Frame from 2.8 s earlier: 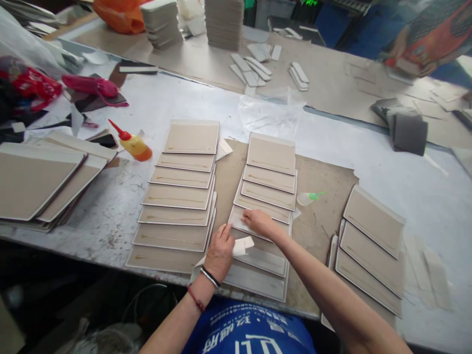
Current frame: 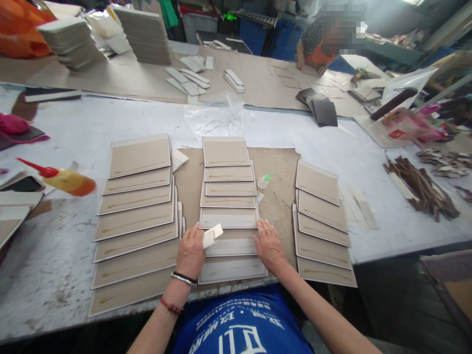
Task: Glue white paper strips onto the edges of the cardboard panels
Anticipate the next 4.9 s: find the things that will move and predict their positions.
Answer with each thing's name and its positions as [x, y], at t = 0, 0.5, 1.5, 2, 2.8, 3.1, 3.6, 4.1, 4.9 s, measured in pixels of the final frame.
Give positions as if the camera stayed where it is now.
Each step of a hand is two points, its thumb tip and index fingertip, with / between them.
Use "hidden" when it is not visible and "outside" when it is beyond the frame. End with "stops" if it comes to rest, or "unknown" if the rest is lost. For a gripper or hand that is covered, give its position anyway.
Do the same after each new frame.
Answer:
bunch of white paper strips: [209, 237] [222, 265] [225, 255] [225, 257] [216, 252] [215, 251] [215, 250] [221, 246] [190, 235]
white paper strip: hidden hidden hidden hidden [225, 239] [224, 238] [225, 242] [241, 211] [226, 201]
left hand: [198, 241]/[207, 239] [239, 262]/[233, 279] [234, 244]/[231, 243] [237, 248]/[235, 247] [230, 241]/[226, 240] [230, 241]/[225, 240] [222, 236]/[223, 237] [234, 243]/[230, 241] [210, 215]/[215, 216]
right hand: [256, 237]/[257, 224] [230, 256]/[229, 264] [230, 242]/[234, 247] [229, 244]/[234, 250] [231, 237]/[234, 248] [234, 234]/[234, 245] [235, 227]/[235, 237] [235, 202]/[238, 209] [213, 194]/[216, 198]

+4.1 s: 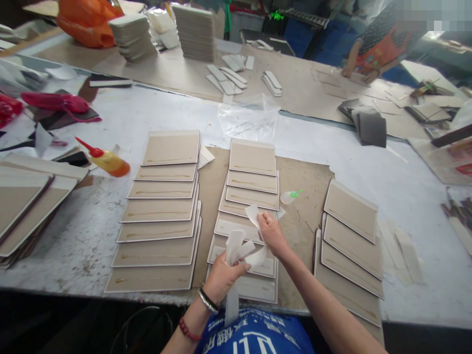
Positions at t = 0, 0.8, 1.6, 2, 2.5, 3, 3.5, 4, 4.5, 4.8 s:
bunch of white paper strips: [235, 262] [204, 238] stops
white paper strip: [262, 228] [245, 211] stops
left hand: [249, 263]/[245, 259] [226, 223]/[231, 224] [227, 224]/[231, 224] [226, 225]/[230, 224] [228, 226]/[229, 228] stops
right hand: [257, 216]/[258, 225] [233, 201]/[235, 205] [232, 201]/[235, 203] [234, 205]/[239, 205] [270, 214]/[271, 218] [269, 214]/[271, 217] [270, 214]/[271, 216] [271, 214]/[278, 213] [241, 234]/[243, 215] [242, 233]/[246, 214]

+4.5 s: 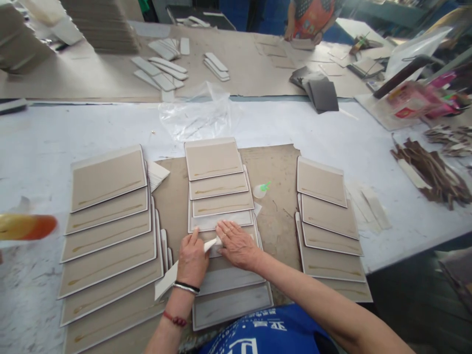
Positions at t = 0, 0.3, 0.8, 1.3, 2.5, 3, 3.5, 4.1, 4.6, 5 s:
bunch of white paper strips: [174, 274] [174, 273] [173, 272] [175, 254] [209, 301] [189, 341] outside outside [309, 345] [315, 325]
white paper strip: hidden hidden hidden hidden hidden hidden hidden [246, 343] [327, 311] [361, 330]
left hand: [204, 245]/[204, 247] [204, 245]/[204, 247] [203, 245]/[203, 245] [204, 237]/[207, 234] [229, 278]/[226, 278] [210, 316]/[209, 309] outside outside outside [339, 348]/[322, 334]
right hand: [218, 251]/[216, 229] [220, 249]/[220, 225] [222, 243]/[221, 223] [222, 239]/[221, 222] [219, 266]/[226, 274] [215, 297]/[220, 314] outside outside [335, 303]/[327, 307] [354, 316]/[359, 326]

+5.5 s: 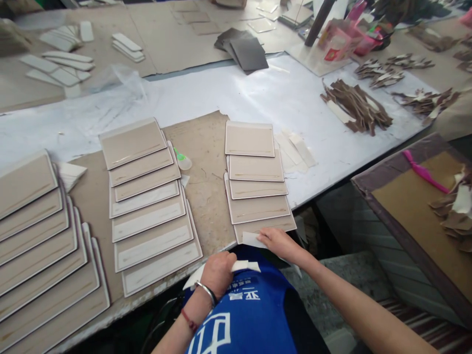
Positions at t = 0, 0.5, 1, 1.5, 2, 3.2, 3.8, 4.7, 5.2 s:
bunch of white paper strips: [237, 265] [242, 264] [243, 261] [241, 259] [240, 259] [241, 260] [238, 258] [222, 230] [236, 215]
white paper strip: [264, 242] [260, 234] [258, 233] [256, 232] [258, 230] [256, 230] [261, 229] [266, 228] [266, 228]
left hand: [233, 261]/[235, 266] [237, 253]/[236, 258] [236, 251]/[237, 256] [234, 250]/[236, 255] [233, 249]/[235, 256] stops
right hand: [258, 237]/[261, 245] [252, 230]/[255, 235] [252, 228]/[253, 232] [275, 229]/[277, 231] [288, 222]/[290, 224] [285, 221]/[291, 220] [303, 221]/[299, 224] [228, 236]/[231, 233] [244, 219]/[242, 223]

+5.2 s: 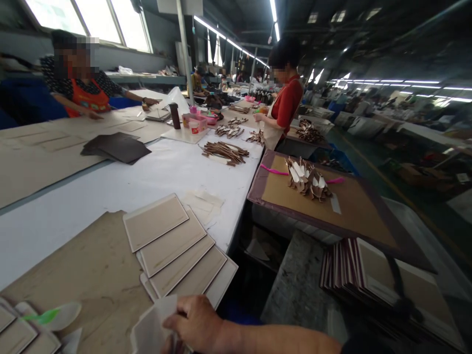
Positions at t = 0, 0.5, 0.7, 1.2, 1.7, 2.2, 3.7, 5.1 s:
bunch of white paper strips: [153, 329] [154, 332] [154, 333] [187, 353] outside outside outside [155, 332]
white paper strip: hidden [166, 288] [171, 291] [190, 289] [190, 291] [192, 289] [196, 284] [191, 278]
right hand: [165, 325]/[167, 331] [164, 301]/[171, 305] [169, 282]/[173, 286] [184, 288]/[193, 289] [181, 297]/[189, 297] [182, 297]/[189, 296] [215, 257]/[219, 257] [198, 277]/[202, 280]

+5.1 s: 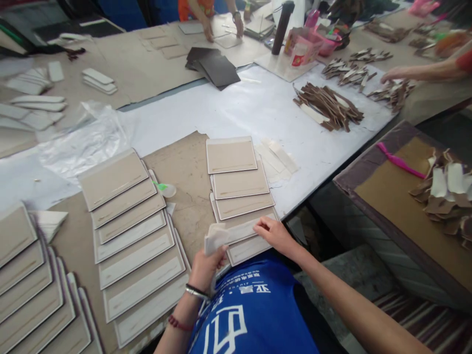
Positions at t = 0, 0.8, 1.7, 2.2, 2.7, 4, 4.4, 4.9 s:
bunch of white paper strips: [215, 242] [216, 251] [228, 238] [230, 233] [231, 231] [231, 230] [215, 237] [210, 252]
white paper strip: hidden [225, 236] [241, 209] [241, 208] stops
left hand: [225, 248]/[223, 255] [228, 247]/[228, 250] [220, 234]/[224, 238] [219, 231]/[226, 234] [220, 229]/[227, 233] [219, 232]/[227, 234] [228, 223]/[228, 228] [221, 239]/[225, 241]
right hand: [255, 227]/[257, 231] [228, 235]/[232, 244] [227, 208]/[229, 210] [227, 209]/[229, 209] [256, 203]/[258, 205] [262, 200]/[268, 198] [246, 213]/[248, 215] [222, 227]/[227, 231]

